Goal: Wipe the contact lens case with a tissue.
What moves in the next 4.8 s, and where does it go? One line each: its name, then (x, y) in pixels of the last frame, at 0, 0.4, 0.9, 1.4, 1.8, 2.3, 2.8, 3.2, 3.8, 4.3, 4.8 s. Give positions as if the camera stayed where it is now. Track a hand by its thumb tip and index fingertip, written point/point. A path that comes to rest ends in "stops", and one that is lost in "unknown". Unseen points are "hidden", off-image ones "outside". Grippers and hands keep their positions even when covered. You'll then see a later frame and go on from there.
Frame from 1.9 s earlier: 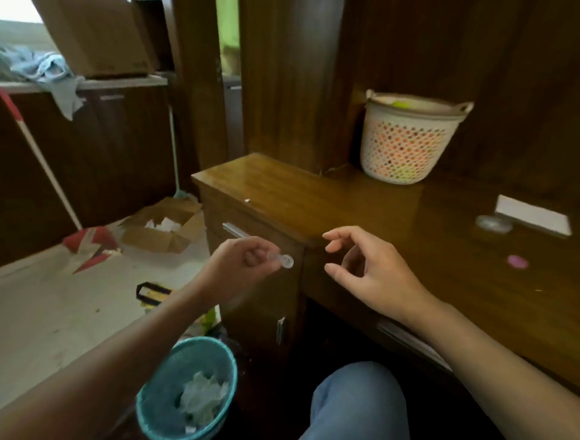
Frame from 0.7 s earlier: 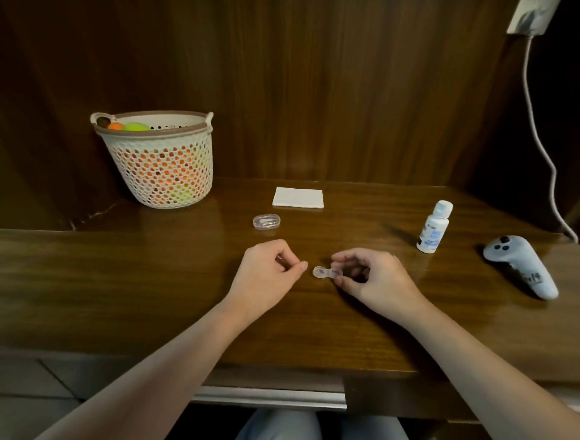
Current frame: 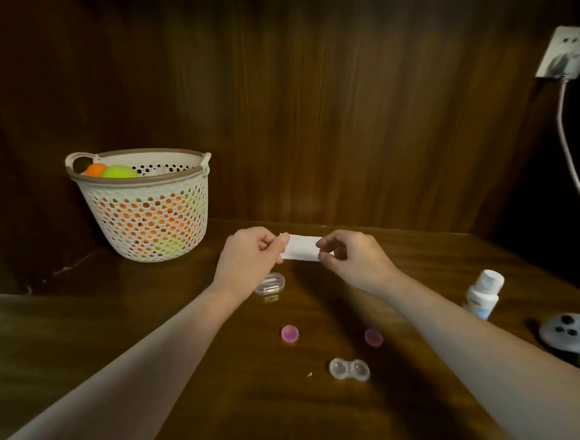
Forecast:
white tissue sheet: (304, 247) (297, 246) (299, 246) (302, 240) (305, 243) (308, 233) (316, 229) (338, 220) (363, 300) (376, 310) (418, 331)
left hand: (282, 232)/(284, 249) (270, 240)/(278, 233) (274, 249)/(272, 227) (281, 249)/(276, 224) (283, 244)/(281, 222) (286, 250)/(279, 228) (285, 255)/(289, 245) (275, 219)/(279, 209) (370, 290)/(343, 255) (371, 303)/(341, 259) (357, 365)/(351, 352)
right hand: (321, 254)/(319, 247) (286, 256)/(289, 247) (289, 252)/(294, 253) (295, 244)/(306, 224) (300, 239)/(302, 233) (321, 212)/(318, 214) (327, 198)/(322, 201) (354, 178)/(349, 186) (394, 267)/(370, 273) (405, 286)/(397, 285) (417, 296)/(426, 299)

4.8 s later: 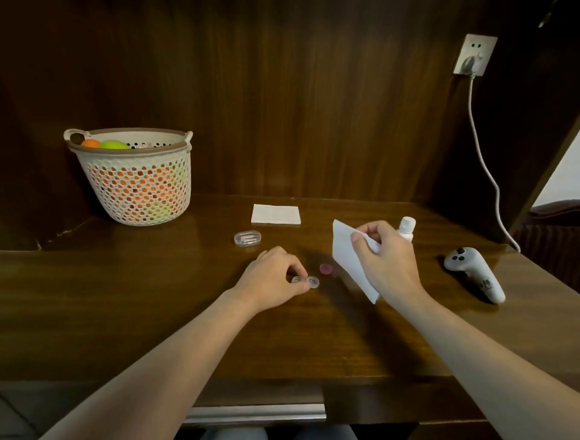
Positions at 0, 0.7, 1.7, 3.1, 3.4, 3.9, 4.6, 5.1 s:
clear double-well contact lens case: (306, 282) (271, 218) (281, 223) (280, 226) (281, 223) (281, 226) (271, 217) (267, 215)
white tissue sheet: (354, 259) (285, 228) (286, 232) (285, 245) (285, 242) (284, 242) (294, 215) (285, 228)
left hand: (311, 281)/(307, 275) (272, 221)/(269, 208) (273, 222)/(278, 215) (273, 221)/(282, 218) (276, 220)/(283, 215) (276, 223)/(284, 218) (264, 212)/(270, 208) (272, 222)/(264, 197)
right hand: (352, 231)/(358, 232) (281, 208)/(277, 211) (281, 221)/(279, 228) (279, 228)/(278, 225) (281, 224)/(278, 222) (282, 227)/(284, 221) (305, 204)/(305, 198) (290, 209)/(281, 207)

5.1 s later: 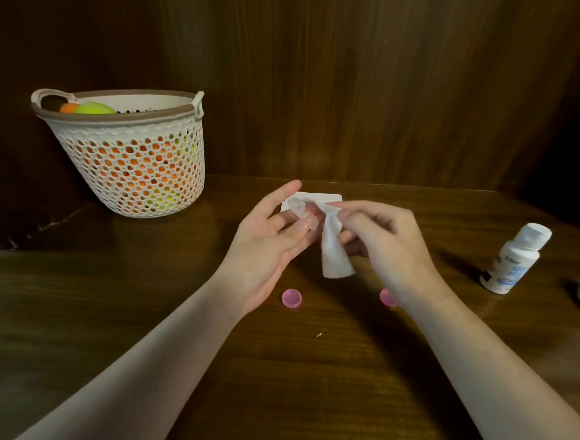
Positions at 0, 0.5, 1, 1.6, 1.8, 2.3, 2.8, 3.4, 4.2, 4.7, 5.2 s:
clear double-well contact lens case: (304, 214) (304, 216) (309, 216) (308, 215) (305, 215) (307, 215) (310, 216) (304, 216) (315, 226) (316, 246) (323, 260)
white tissue sheet: (333, 239) (323, 239) (328, 240) (325, 239) (323, 238) (325, 237) (326, 236) (346, 206) (324, 229) (328, 252) (335, 274)
left hand: (311, 226)/(300, 186) (307, 225)/(306, 196) (310, 226)/(313, 199) (310, 225)/(312, 200) (308, 225)/(311, 199) (308, 226)/(316, 202) (310, 227)/(316, 202) (300, 220)/(303, 193) (310, 225)/(320, 213) (311, 237)/(330, 245) (319, 251)/(332, 249)
right hand: (341, 208)/(328, 205) (313, 238)/(313, 219) (314, 236)/(320, 229) (315, 237)/(320, 229) (314, 238)/(317, 223) (316, 237)/(318, 221) (316, 237)/(320, 224) (351, 202)/(355, 190) (324, 227)/(322, 216) (327, 249)/(313, 222) (332, 259)/(322, 249)

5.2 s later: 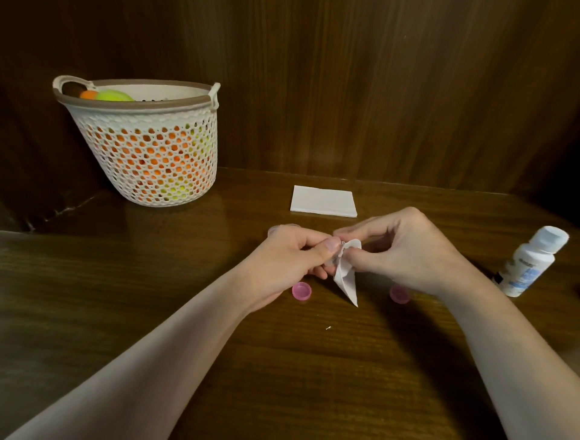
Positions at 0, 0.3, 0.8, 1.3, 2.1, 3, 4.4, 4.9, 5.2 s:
clear double-well contact lens case: (333, 255) (331, 249) (330, 243) (334, 232) (333, 231) (326, 214) (328, 224) stops
white tissue sheet: (346, 269) (351, 258) (348, 249) (348, 231) (347, 230) (350, 217) (340, 224) (337, 220) (340, 219)
left hand: (331, 245)/(343, 244) (328, 240)/(343, 235) (326, 237)/(342, 238) (329, 233)/(344, 223) (337, 240)/(323, 196) (325, 213)/(328, 196) (330, 218)/(327, 199) (328, 224)/(327, 203) (332, 224)/(325, 203)
right hand: (343, 253)/(334, 243) (341, 239)/(343, 226) (338, 241)/(334, 228) (337, 238)/(343, 224) (335, 214)/(333, 209) (346, 204)/(341, 190) (335, 223)/(335, 210) (331, 221)/(324, 224) (333, 219)/(336, 228)

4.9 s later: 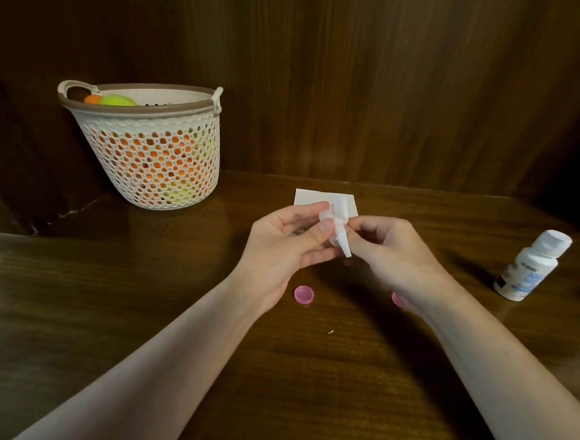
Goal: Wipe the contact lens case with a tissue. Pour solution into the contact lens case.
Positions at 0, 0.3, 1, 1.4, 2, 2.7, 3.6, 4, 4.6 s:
clear double-well contact lens case: (330, 229) (331, 227) (326, 220) (306, 212) (316, 208) (331, 221) (373, 291) (396, 350) (393, 350)
white tissue sheet: (339, 224) (342, 223) (335, 215) (321, 222) (340, 210) (392, 206) (395, 237) stops
left hand: (330, 228)/(329, 207) (334, 228)/(328, 207) (325, 215)/(321, 198) (312, 208)/(305, 193) (318, 206)/(311, 186) (332, 217)/(328, 199) (377, 291)/(371, 262) (409, 354)/(399, 323) (401, 340)/(395, 311)
right hand: (333, 225)/(327, 228) (336, 223)/(338, 231) (333, 219)/(334, 216) (330, 226)/(334, 216) (339, 221)/(346, 202) (393, 212)/(400, 198) (419, 253)/(436, 228) (500, 299)/(562, 280) (502, 262)/(541, 256)

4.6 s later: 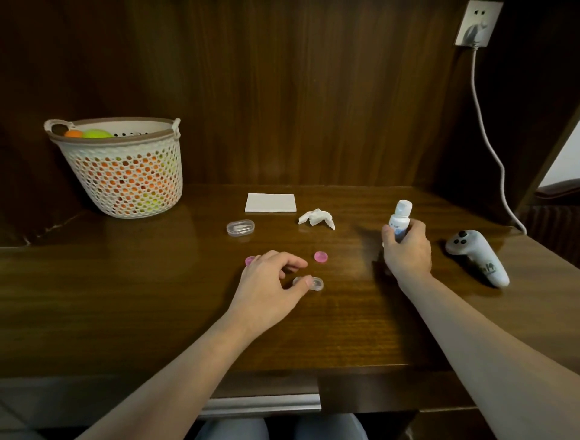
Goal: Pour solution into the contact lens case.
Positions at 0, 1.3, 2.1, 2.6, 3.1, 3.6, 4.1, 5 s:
small white lens solution bottle: (398, 226) (331, 272) (348, 255) (358, 239) (353, 234) (344, 247) stops
left hand: (311, 274)/(308, 259) (320, 250)/(312, 257) (319, 234)/(331, 269) (314, 237)/(326, 251) (292, 232)/(301, 227) (296, 248)/(301, 247) (293, 246)/(298, 245) (307, 286)/(301, 271)
right hand: (386, 227)/(411, 220) (311, 271)/(310, 265) (361, 232)/(341, 236) (380, 226)/(350, 228) (366, 225)/(352, 218) (353, 240)/(340, 232) (350, 243)/(340, 235) (349, 245)/(341, 234)

